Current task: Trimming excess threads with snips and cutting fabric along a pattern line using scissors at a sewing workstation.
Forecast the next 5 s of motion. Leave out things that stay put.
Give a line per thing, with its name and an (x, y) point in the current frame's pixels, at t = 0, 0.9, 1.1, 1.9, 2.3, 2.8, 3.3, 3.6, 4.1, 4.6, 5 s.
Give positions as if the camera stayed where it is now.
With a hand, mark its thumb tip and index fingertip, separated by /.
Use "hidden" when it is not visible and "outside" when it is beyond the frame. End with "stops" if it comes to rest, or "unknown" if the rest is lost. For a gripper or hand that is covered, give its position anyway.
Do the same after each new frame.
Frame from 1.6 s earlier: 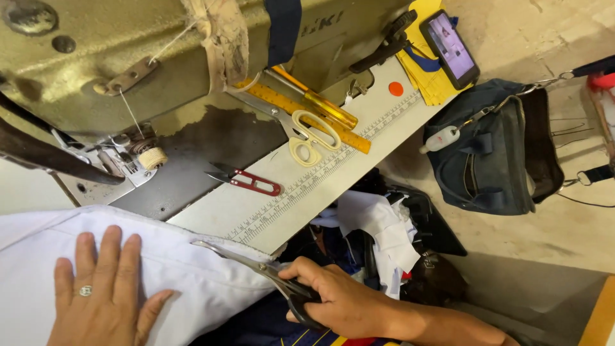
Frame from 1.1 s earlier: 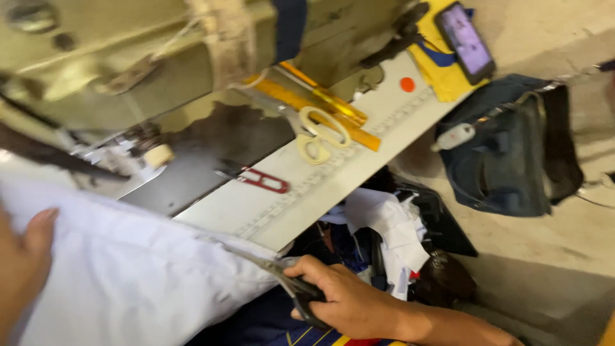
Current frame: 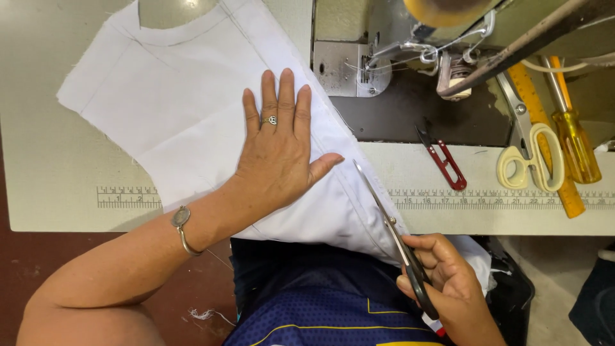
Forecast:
black-handled scissors: (391, 224) (389, 220) (387, 217) (388, 215) (381, 203) (380, 199) (378, 195) (376, 196) (376, 193) (387, 219) (389, 220)
white fabric pattern piece: (240, 135) (245, 134) (244, 133) (243, 135) (244, 135) (245, 137) (244, 137) (244, 136) (245, 139) (251, 161) (253, 165)
left hand: (344, 157)/(305, 87) (344, 157)/(305, 86) (345, 157)/(306, 87) (344, 158)/(306, 87) (344, 158)/(305, 86) (344, 158)/(306, 88) (345, 159)/(306, 87) (345, 159)/(306, 87) (347, 164)/(309, 92) (359, 195)/(323, 127) (361, 200)/(334, 130)
right hand: (399, 280)/(400, 244) (398, 277)/(397, 243) (398, 271)/(397, 240) (397, 269)/(397, 237) (390, 259)/(390, 225) (390, 253)/(390, 222) (388, 251)/(387, 218) (385, 251)/(387, 219) (384, 248)/(385, 217) (397, 274)/(396, 241) (398, 277)/(396, 241)

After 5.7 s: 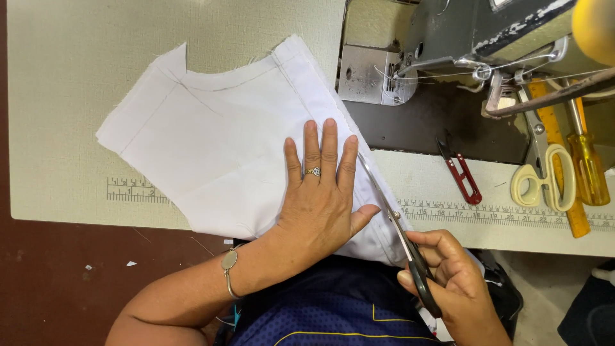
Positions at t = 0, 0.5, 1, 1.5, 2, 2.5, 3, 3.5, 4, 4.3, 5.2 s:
black-handled scissors: (394, 217) (397, 220) (392, 208) (395, 209) (390, 202) (387, 197) (384, 185) (386, 185) (373, 163) (374, 168) (372, 163)
left hand: (379, 207)/(353, 136) (379, 209)/(351, 135) (380, 209)/(345, 135) (345, 167)/(320, 110) (328, 135)/(290, 71) (329, 136)/(289, 72) (330, 137)/(290, 72) (330, 138)/(291, 73) (331, 137)/(296, 74) (331, 138)/(298, 75) (331, 140)/(308, 77)
right hand: (401, 275)/(402, 241) (401, 278)/(403, 242) (396, 266)/(399, 231) (400, 265)/(401, 232) (397, 259)/(400, 226) (394, 254)/(396, 219) (392, 240)/(396, 210) (392, 240)/(396, 208) (381, 217)/(386, 187) stops

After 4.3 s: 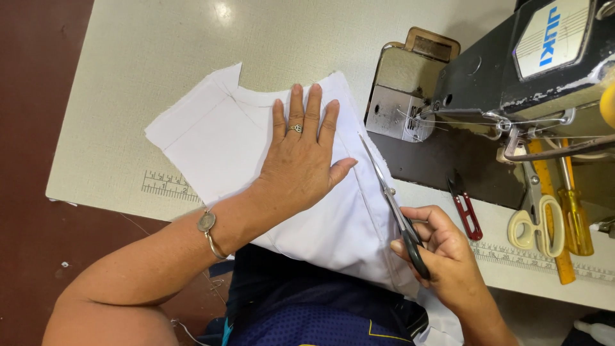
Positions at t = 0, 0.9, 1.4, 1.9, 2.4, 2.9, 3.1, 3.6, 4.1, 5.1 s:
black-handled scissors: (390, 193) (389, 189) (382, 174) (386, 180) (376, 162) (376, 165) (370, 154) (372, 156) (363, 140) (363, 127)
right hand: (395, 243)/(399, 216) (396, 239)/(400, 212) (391, 221)/(394, 198) (391, 231)/(396, 204) (379, 209)/(386, 189) (379, 210)/(385, 190) (373, 198)/(380, 179) (373, 203)/(381, 180) (368, 185)/(378, 163) (369, 172)/(380, 150)

